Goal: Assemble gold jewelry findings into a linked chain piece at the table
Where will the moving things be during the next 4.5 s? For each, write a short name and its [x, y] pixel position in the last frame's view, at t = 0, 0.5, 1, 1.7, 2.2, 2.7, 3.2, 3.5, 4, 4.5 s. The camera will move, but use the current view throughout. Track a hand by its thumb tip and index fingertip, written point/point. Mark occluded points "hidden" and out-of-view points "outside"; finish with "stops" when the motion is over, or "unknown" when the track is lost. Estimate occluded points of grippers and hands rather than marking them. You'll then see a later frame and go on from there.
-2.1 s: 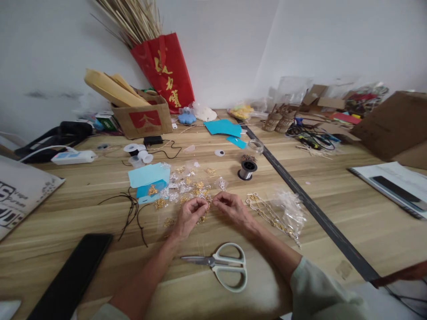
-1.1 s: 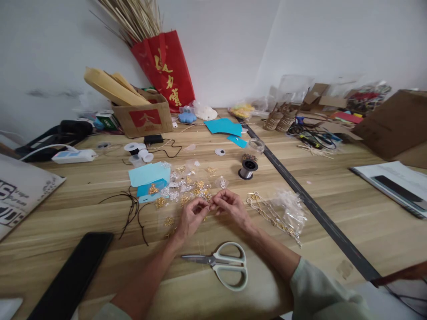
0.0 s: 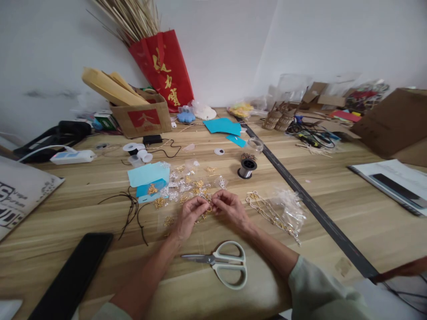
left hand: [209, 204]/[208, 208] [206, 201]/[204, 205] [212, 209]/[210, 211] [210, 213]/[215, 214] [209, 211]/[212, 215] [210, 209]/[211, 211] [211, 210]/[212, 210] [212, 210]/[213, 212] [212, 209]/[210, 213] [209, 206]/[208, 209]
right hand: [213, 200]/[213, 201] [213, 209]/[209, 210] [214, 206]/[210, 207] [215, 208]/[213, 213] [215, 209]/[213, 210] [214, 208]/[213, 211] [213, 208]/[215, 212] [213, 208]/[215, 211] [213, 205]/[215, 210] [215, 206]/[216, 207]

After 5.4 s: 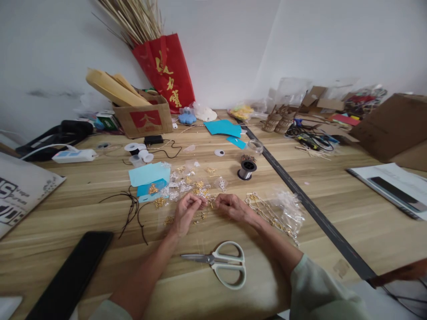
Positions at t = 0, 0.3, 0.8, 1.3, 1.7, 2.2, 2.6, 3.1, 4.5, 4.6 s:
left hand: [203, 201]/[200, 204] [204, 200]/[202, 204] [207, 202]/[205, 207] [207, 203]/[206, 208] [207, 203]/[206, 206] [210, 206]/[211, 198] [215, 211]/[211, 212] [209, 204]/[211, 209] [211, 205]/[208, 208] [210, 204]/[208, 207]
right hand: [217, 206]/[217, 209] [215, 205]/[218, 212] [216, 196]/[216, 203] [215, 197]/[217, 204] [210, 210]/[211, 206] [215, 200]/[215, 207] [216, 200]/[214, 205] [216, 197]/[215, 202] [229, 185]/[228, 182] [231, 189]/[229, 183]

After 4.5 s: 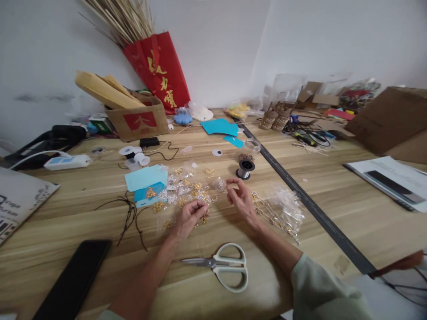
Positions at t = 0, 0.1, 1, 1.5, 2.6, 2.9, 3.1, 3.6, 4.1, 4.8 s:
right hand: [228, 187]/[227, 183] [230, 190]/[227, 184] [213, 205]/[210, 207] [212, 206]/[209, 208] [216, 205]/[212, 201] [211, 204]/[208, 206] [212, 201]/[212, 207] [214, 199]/[216, 205] [214, 198]/[213, 202] [234, 272]/[214, 256]

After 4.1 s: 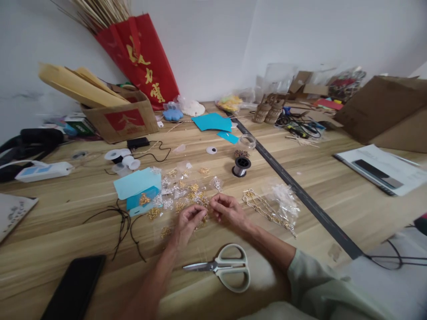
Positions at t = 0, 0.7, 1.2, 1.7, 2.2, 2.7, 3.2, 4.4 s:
small gold linked chain piece: [206, 215] [197, 219] [197, 219] [199, 217] [199, 213] [201, 213] [201, 209] [203, 213]
left hand: [206, 212]/[207, 214] [200, 209]/[201, 207] [201, 211]/[203, 207] [202, 212]/[206, 209] [202, 208]/[203, 208] [203, 210]/[203, 210] [199, 209]/[198, 210] [206, 216]/[207, 216]
right hand: [212, 202]/[211, 206] [236, 275]/[216, 261] [239, 280]/[221, 265] [203, 209]/[201, 205] [203, 203]/[204, 207] [208, 201]/[209, 208] [208, 203]/[209, 205] [207, 217]/[202, 213]

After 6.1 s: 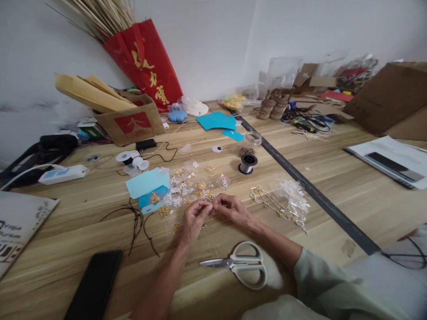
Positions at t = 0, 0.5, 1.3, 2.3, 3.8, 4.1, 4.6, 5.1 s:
right hand: [214, 206]/[215, 210] [216, 206]/[217, 208] [217, 206]/[218, 211] [216, 206]/[216, 208] [214, 204]/[216, 209] [214, 205]/[216, 209] [218, 199]/[221, 203] [222, 195]/[222, 200]

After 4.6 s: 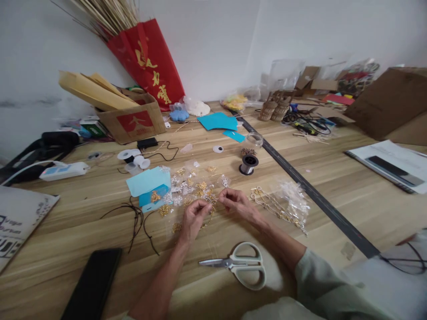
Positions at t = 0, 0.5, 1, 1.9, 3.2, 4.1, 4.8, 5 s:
small gold linked chain piece: [212, 208] [212, 208] [210, 208] [214, 208] [215, 210] [206, 220] stops
white-handled scissors: [236, 263] [236, 263] [236, 263] [236, 263] [236, 263] [236, 263] [237, 268] [250, 255]
left hand: [211, 206]/[210, 210] [211, 207]/[207, 214] [208, 205]/[206, 212] [219, 212]/[216, 210] [217, 209]/[215, 216] [214, 210]/[215, 206] [211, 209]/[210, 205] [209, 208]/[207, 205]
right hand: [219, 199]/[222, 203] [223, 195]/[222, 199] [217, 201]/[220, 204] [216, 203]/[217, 206] [215, 214]/[225, 219] [240, 200]/[235, 192] [254, 275]/[237, 266] [259, 268]/[244, 256]

